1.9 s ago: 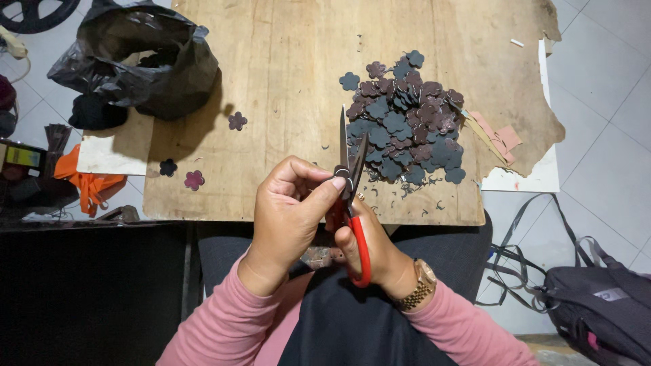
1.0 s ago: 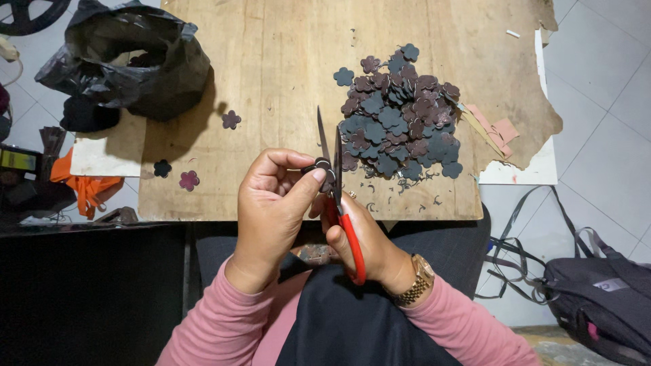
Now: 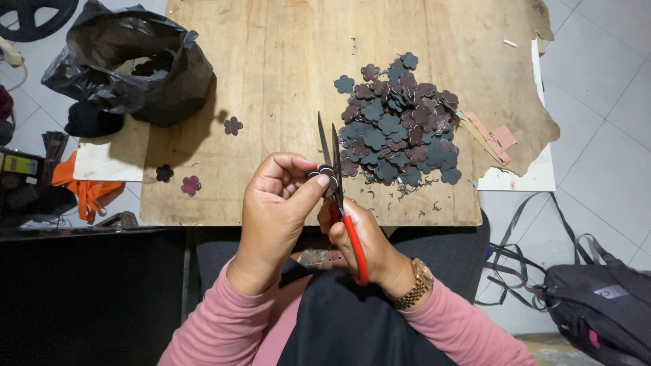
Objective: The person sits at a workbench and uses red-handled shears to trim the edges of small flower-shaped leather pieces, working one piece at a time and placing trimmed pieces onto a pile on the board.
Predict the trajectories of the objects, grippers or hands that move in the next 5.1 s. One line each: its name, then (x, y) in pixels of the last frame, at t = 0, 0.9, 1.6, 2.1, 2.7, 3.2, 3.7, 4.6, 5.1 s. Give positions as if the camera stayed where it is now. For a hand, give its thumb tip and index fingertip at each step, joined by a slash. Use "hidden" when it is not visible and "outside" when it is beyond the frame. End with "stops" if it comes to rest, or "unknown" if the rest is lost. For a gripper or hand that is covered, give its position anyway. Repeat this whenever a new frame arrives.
dark brown leather flower: (324, 180) (318, 177) (309, 173) (318, 170) (320, 171) (321, 170) (316, 169) (314, 167) (313, 165)
left hand: (323, 179)/(313, 165) (316, 177)/(314, 164) (315, 175)/(313, 156) (318, 181)/(318, 175) (321, 180)/(320, 170) (322, 181)/(320, 169) (318, 178)/(316, 167) (317, 170)/(310, 158) (312, 173)/(297, 149)
right hand: (337, 229)/(325, 222) (335, 230)/(318, 202) (340, 242)/(317, 215) (339, 242)/(315, 221) (335, 245)/(316, 214) (340, 240)/(325, 228) (338, 239)/(328, 231) (339, 235)/(331, 230) (342, 247)/(322, 223)

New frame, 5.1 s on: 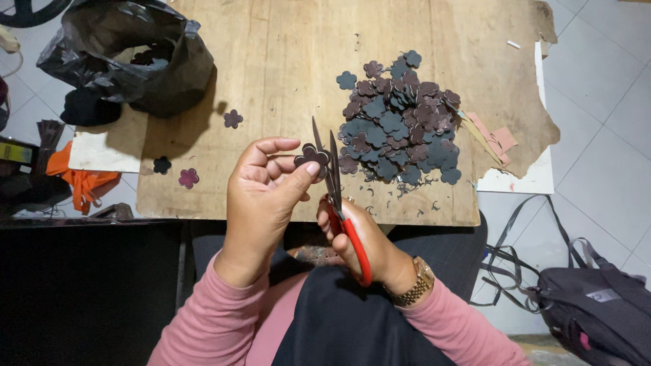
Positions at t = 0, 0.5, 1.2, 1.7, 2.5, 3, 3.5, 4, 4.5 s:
left hand: (311, 169)/(297, 144) (315, 173)/(296, 146) (314, 174)/(295, 146) (325, 180)/(316, 156) (314, 174)/(317, 174) (315, 180)/(314, 179) (315, 179)/(313, 183) (314, 176)/(319, 172) (309, 178)/(309, 183)
right hand: (340, 244)/(320, 219) (341, 246)/(321, 222) (340, 243)/(327, 227) (343, 238)/(330, 228) (343, 251)/(321, 229) (341, 250)/(321, 226) (341, 251)/(321, 225) (346, 241)/(328, 231) (343, 249)/(325, 233)

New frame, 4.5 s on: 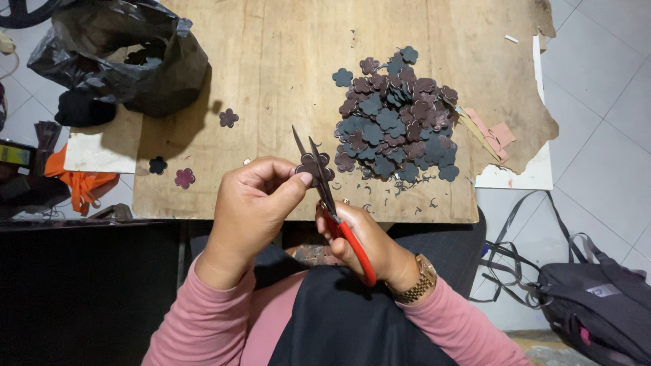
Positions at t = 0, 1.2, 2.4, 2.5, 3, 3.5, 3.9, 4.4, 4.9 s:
red-handled shears: (332, 211) (337, 216) stops
dark brown leather flower: (314, 169) (317, 177) (324, 181) (322, 177) (319, 174) (325, 177) (325, 185) stops
left hand: (306, 177)/(305, 182) (313, 183)/(309, 173) (318, 185)/(319, 177) (314, 180)/(316, 174) (314, 181)/(310, 170) (319, 186)/(315, 178) stops
right hand: (340, 248)/(323, 232) (352, 253)/(321, 234) (355, 265)/(318, 222) (355, 263)/(316, 214) (341, 263)/(317, 209) (345, 259)/(317, 210) (349, 261)/(317, 219) (352, 261)/(317, 222) (353, 257)/(322, 226)

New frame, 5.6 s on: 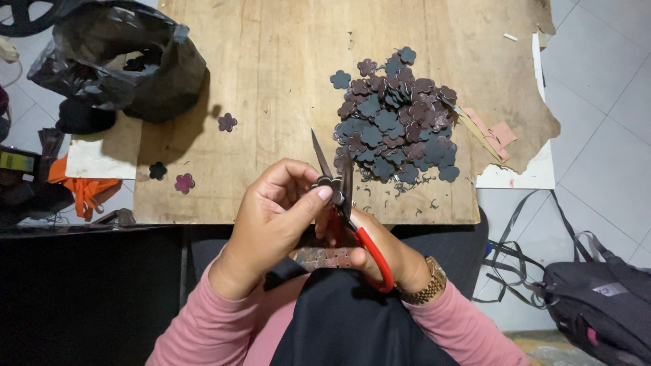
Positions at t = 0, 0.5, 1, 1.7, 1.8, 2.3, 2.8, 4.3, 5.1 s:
dark brown leather flower: (329, 190) (334, 195) (334, 198) (339, 197) (339, 197) (327, 189) (313, 176) (341, 174) (334, 174)
left hand: (324, 194)/(322, 187) (330, 201)/(326, 195) (330, 198)/(325, 193) (329, 198)/(325, 192) (329, 199)/(326, 192) (316, 190)/(314, 182) (309, 180)/(299, 167) (321, 181)/(318, 171) (328, 189)/(321, 183)
right hand: (362, 257)/(321, 225) (360, 260)/(319, 218) (361, 256)/(320, 225) (370, 257)/(320, 221) (369, 260)/(318, 221) (357, 244)/(325, 220) (350, 260)/(314, 215) (351, 249)/(326, 229) (350, 250)/(324, 225)

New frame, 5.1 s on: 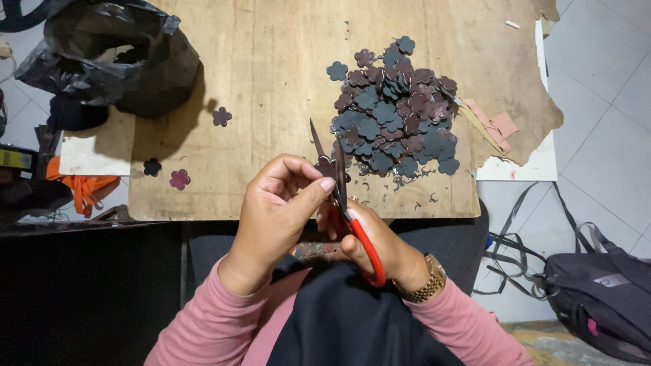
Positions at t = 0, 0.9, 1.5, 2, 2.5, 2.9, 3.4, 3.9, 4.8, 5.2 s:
red-handled shears: (343, 208) (343, 211) (346, 215) (345, 218) (344, 218) (343, 216) (342, 215) (344, 212) (398, 146) (400, 144)
dark brown leather flower: (332, 169) (323, 158) (314, 166) (317, 170) (327, 182) (327, 182) (325, 181) (309, 161) (303, 160) (304, 164)
left hand: (326, 184)/(318, 178) (312, 173)/(306, 165) (301, 178)/(280, 164) (304, 181)/(279, 168) (313, 191)/(289, 180) (316, 192)/(292, 179) (317, 192)/(294, 177) (301, 176)/(283, 149) (298, 165)/(299, 162) (299, 167)/(299, 155)
right hand: (348, 246)/(323, 221) (356, 248)/(323, 228) (357, 253)/(330, 229) (354, 262)/(330, 229) (357, 257)/(331, 232) (362, 250)/(327, 237) (361, 248)/(323, 234) (352, 248)/(327, 227) (336, 181)/(351, 169) (358, 167)/(372, 160)

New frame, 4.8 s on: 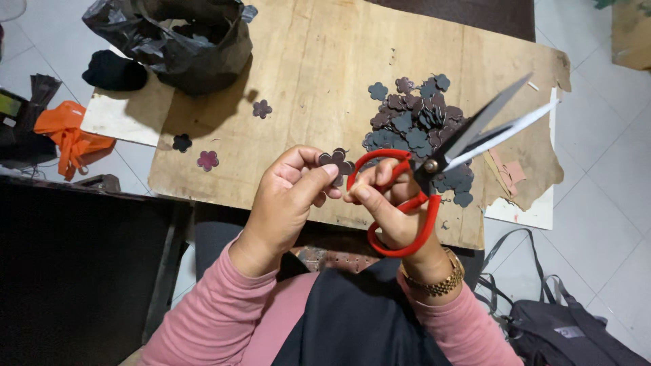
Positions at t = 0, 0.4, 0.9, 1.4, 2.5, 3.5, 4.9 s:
red-handled shears: (428, 170) (422, 169) (367, 211) (366, 216) (364, 212) (358, 216) (354, 216)
dark brown leather flower: (336, 165) (336, 168) (348, 180) (359, 198) (358, 190) (346, 191) (330, 180)
left hand: (330, 168)/(331, 166) (331, 171)/(332, 159) (346, 174)/(344, 167) (352, 190)/(348, 187) (352, 185)/(347, 183) (342, 182)/(337, 178) (336, 182)/(331, 158)
right hand: (361, 190)/(378, 182) (378, 182)/(392, 178) (365, 242)/(340, 206) (370, 246)/(336, 210) (365, 238)/(338, 220) (359, 240)/(342, 233) (354, 242)/(341, 237)

